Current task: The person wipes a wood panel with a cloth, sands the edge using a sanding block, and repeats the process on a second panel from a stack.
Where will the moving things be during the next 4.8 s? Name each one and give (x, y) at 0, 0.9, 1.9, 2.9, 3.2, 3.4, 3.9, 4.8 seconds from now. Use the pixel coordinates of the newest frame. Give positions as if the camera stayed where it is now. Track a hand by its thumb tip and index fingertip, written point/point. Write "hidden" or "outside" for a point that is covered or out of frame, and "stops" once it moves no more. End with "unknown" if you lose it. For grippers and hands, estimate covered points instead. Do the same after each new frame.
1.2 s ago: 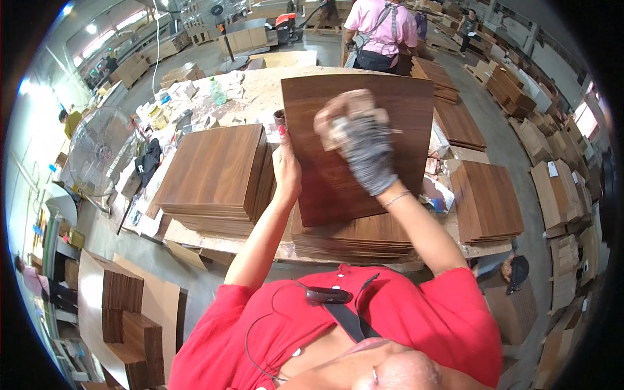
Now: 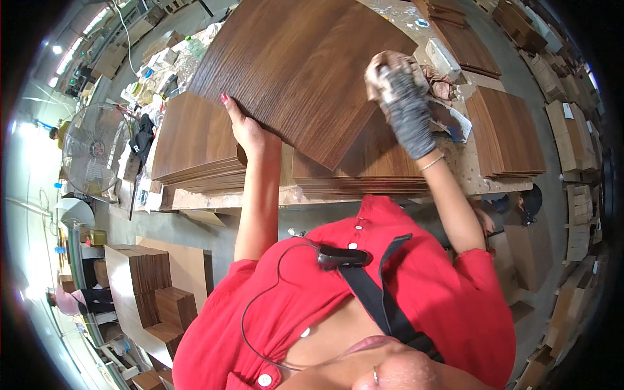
dark walnut wood panel: (300, 73) (305, 73) (336, 81) (384, 160) (395, 178) (407, 162) (472, 147) (472, 147)
stained beige cloth: (390, 73) (401, 65) (524, 55) (466, 120) (440, 147) (426, 152) (498, 195) (522, 195)
long light brown wood panel: hidden hidden (589, 131) (589, 131) (589, 131) (589, 131) (589, 131) (531, 130)
left hand: (221, 96)/(241, 81) (234, 121)/(251, 104) (274, 51)/(271, 36) (230, 147)/(228, 115) (286, 197)/(285, 188) (289, 204)/(297, 189) (256, 213)/(266, 173) (436, 105)/(455, 89)
right hand: (382, 96)/(377, 73) (402, 73)/(410, 55) (529, 60)/(526, 50) (483, 128)/(474, 103) (450, 154)/(448, 137) (427, 159)/(428, 145) (509, 190)/(500, 181) (533, 185)/(527, 180)

